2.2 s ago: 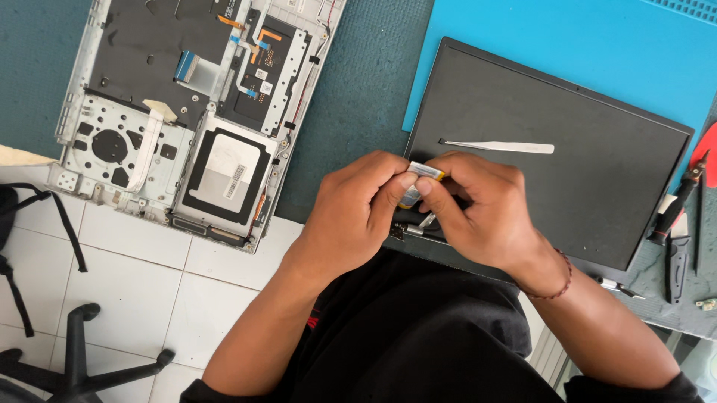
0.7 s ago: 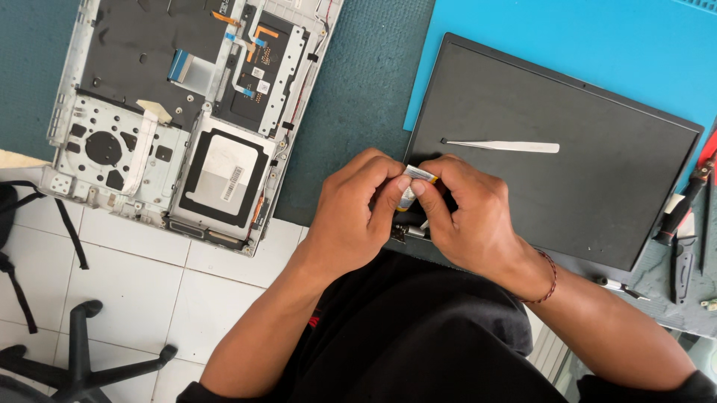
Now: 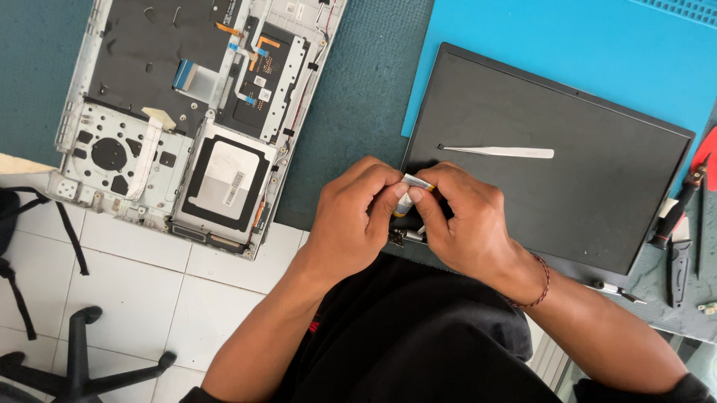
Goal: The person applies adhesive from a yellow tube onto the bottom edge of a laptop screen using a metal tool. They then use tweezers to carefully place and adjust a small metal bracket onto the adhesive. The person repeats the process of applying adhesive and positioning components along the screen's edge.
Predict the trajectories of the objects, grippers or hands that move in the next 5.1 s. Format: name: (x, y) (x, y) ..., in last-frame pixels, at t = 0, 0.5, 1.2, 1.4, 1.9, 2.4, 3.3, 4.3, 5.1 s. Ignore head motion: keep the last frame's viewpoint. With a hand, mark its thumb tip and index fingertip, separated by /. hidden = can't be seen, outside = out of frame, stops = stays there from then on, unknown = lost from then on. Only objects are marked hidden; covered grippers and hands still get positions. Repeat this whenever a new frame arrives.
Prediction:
yellow adhesive tube: (409, 194) (409, 198) (411, 203) (411, 204) (412, 209) (430, 201) (523, 279) (463, 237) (352, 148)
silver tweezers: (500, 151) (500, 151) (500, 151) (500, 151) (500, 151) (500, 151) (500, 151) (500, 151) (473, 186)
tiny dark bracket piece: (440, 147) (440, 147) (440, 147) (440, 147) (440, 147) (440, 147) (440, 147) (440, 147) (424, 192)
left hand: (404, 182)/(402, 196) (405, 185)/(406, 197) (404, 193)/(406, 203) (404, 192)/(408, 202) (405, 197)/(410, 206) (419, 201)/(417, 194) (537, 305)/(525, 257) (455, 258)/(460, 230) (393, 197)/(383, 177)
right hand: (414, 184)/(411, 187) (416, 187)/(414, 191) (415, 197)/(414, 197) (418, 198)/(416, 197) (414, 202)/(411, 198) (423, 199)/(426, 187) (502, 305)/(527, 304) (486, 283)/(535, 249) (478, 191)/(472, 176)

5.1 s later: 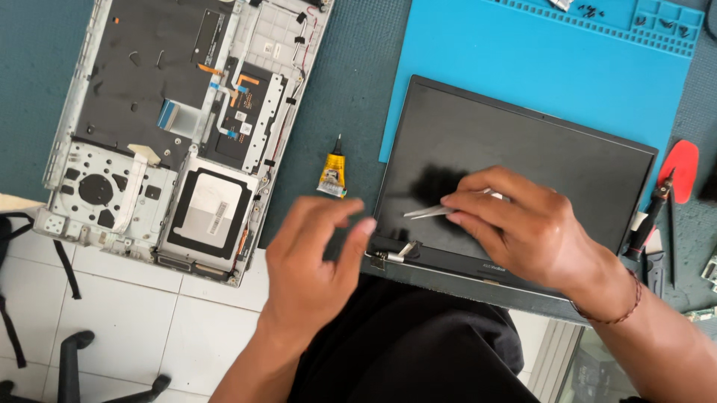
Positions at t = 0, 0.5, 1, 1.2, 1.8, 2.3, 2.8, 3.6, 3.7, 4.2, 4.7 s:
silver tweezers: (450, 207) (411, 225) (390, 213) (389, 212) (390, 215) (414, 227) (414, 227) (403, 230) (403, 230) (414, 230) (398, 222)
tiny dark bracket piece: (403, 215) (376, 248) hidden hidden hidden hidden hidden hidden hidden hidden hidden
left hand: (369, 224)/(360, 205) (358, 263)/(361, 252) (381, 272)/(361, 258) (379, 270)/(361, 258) (379, 271)/(358, 256) (379, 271)/(358, 244) (374, 259)/(361, 249) (371, 253)/(362, 250) (372, 254)/(361, 249) (374, 262)/(359, 250) (373, 260)/(360, 256)
right hand: (452, 214)/(446, 201) (421, 227)/(404, 215) (398, 208)/(378, 214) (400, 200)/(380, 217) (402, 197)/(382, 218) (435, 218)/(408, 218) (414, 229)/(414, 220) (414, 224)/(405, 223) (415, 226)/(404, 223) (421, 234)/(413, 232) (408, 209)/(432, 218)

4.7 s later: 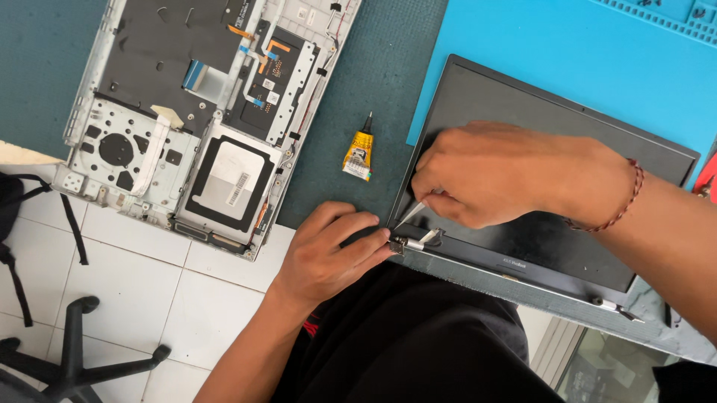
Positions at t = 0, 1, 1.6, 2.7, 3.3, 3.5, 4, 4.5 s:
silver tweezers: (419, 206) (432, 189) (434, 209) (424, 210) (423, 215) (424, 213) (423, 211) (430, 209)
right hand: (434, 192)/(459, 203) (445, 189)/(445, 189) (448, 203)/(444, 201) (439, 206)/(437, 205) (446, 207)/(433, 207) (445, 205)/(433, 204) (441, 205)/(435, 205) (451, 199)/(442, 203)

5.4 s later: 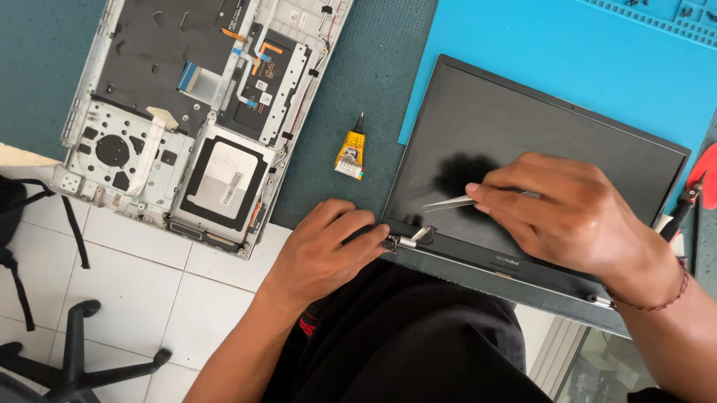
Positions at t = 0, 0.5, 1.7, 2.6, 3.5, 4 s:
yellow adhesive tube: (352, 152) (352, 152) (352, 152) (354, 150) (368, 179) (586, 278)
silver tweezers: (466, 200) (485, 197) (528, 203) (557, 71) stops
left hand: (385, 237)/(382, 231) (385, 233)/(384, 232) (407, 221)/(407, 197) (371, 168)/(359, 135) (391, 186)/(384, 166) (626, 303)/(644, 262)
right hand: (472, 197)/(483, 198) (497, 201)/(493, 186) (537, 220)/(536, 196) (445, 151)/(454, 150) (464, 193)/(435, 192) (689, 306)/(689, 287)

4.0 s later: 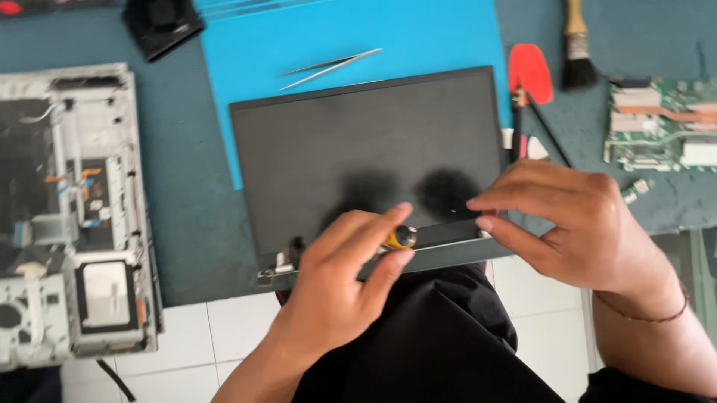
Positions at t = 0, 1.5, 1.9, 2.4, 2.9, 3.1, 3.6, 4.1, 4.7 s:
yellow adhesive tube: (394, 238) (469, 195) (476, 226) (489, 228) (490, 228) (490, 227) (490, 226) (457, 221) (447, 219)
white tube cap: (506, 139) (543, 184) (540, 228) (541, 233) (545, 229) (544, 229) (545, 228) (539, 228) (513, 208)
left hand: (402, 252)/(405, 209) (474, 200)/(485, 172) (505, 224)/(507, 200) (502, 226)/(509, 205) (504, 224)/(511, 206) (507, 226)/(512, 205) (506, 224)/(511, 206) (502, 226)/(508, 211) (485, 214)/(492, 200)
right hand: (482, 222)/(473, 205) (544, 186)/(543, 174) (527, 230)/(538, 221) (527, 236)/(539, 227) (533, 235)/(540, 223) (530, 233)/(541, 222) (533, 231)/(541, 224) (526, 237)/(537, 229) (511, 215)/(504, 211)

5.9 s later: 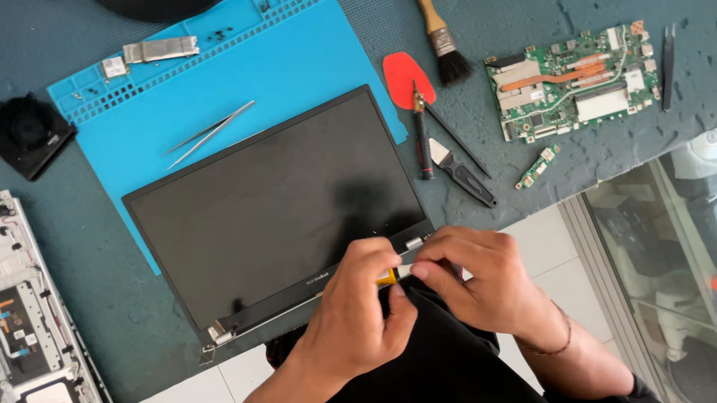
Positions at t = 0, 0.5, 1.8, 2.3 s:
yellow adhesive tube: (387, 276) (448, 277) (506, 276) (527, 275)
white tube cap: (408, 270) (458, 272) (528, 264) (537, 272)
left hand: (394, 287)/(393, 259) (443, 287)/(448, 289) (512, 277)/(519, 268) (523, 285)/(534, 270)
right hand: (416, 263)/(423, 268) (464, 265)/(461, 271) (541, 220)/(503, 200) (520, 239)/(508, 230)

